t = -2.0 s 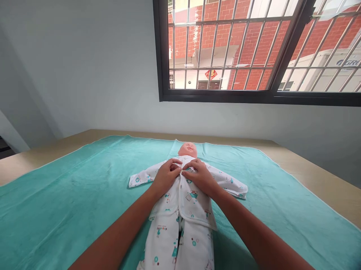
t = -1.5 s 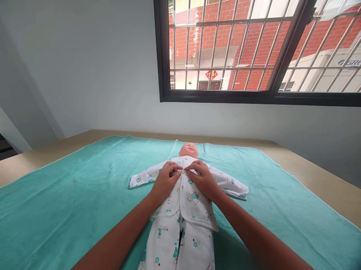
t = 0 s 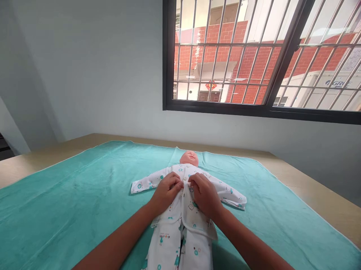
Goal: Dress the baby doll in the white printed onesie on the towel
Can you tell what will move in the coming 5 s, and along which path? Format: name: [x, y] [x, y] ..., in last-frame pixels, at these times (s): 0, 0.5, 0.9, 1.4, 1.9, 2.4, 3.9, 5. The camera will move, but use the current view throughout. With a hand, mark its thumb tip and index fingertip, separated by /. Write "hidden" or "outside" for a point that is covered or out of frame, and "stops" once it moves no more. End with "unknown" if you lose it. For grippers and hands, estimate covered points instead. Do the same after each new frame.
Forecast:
left hand: [183, 182]/[182, 190] [184, 195]/[183, 196] [184, 189]/[181, 191] [190, 190]/[186, 194] [192, 190]/[191, 192] [191, 192]/[192, 189] [185, 193]/[189, 189] unknown
right hand: [194, 182]/[189, 186] [184, 201]/[186, 205] [191, 194]/[196, 202] [188, 192]/[193, 201] [190, 191]/[192, 202] [191, 199]/[194, 201] [188, 193]/[190, 199] [242, 192]/[241, 192]

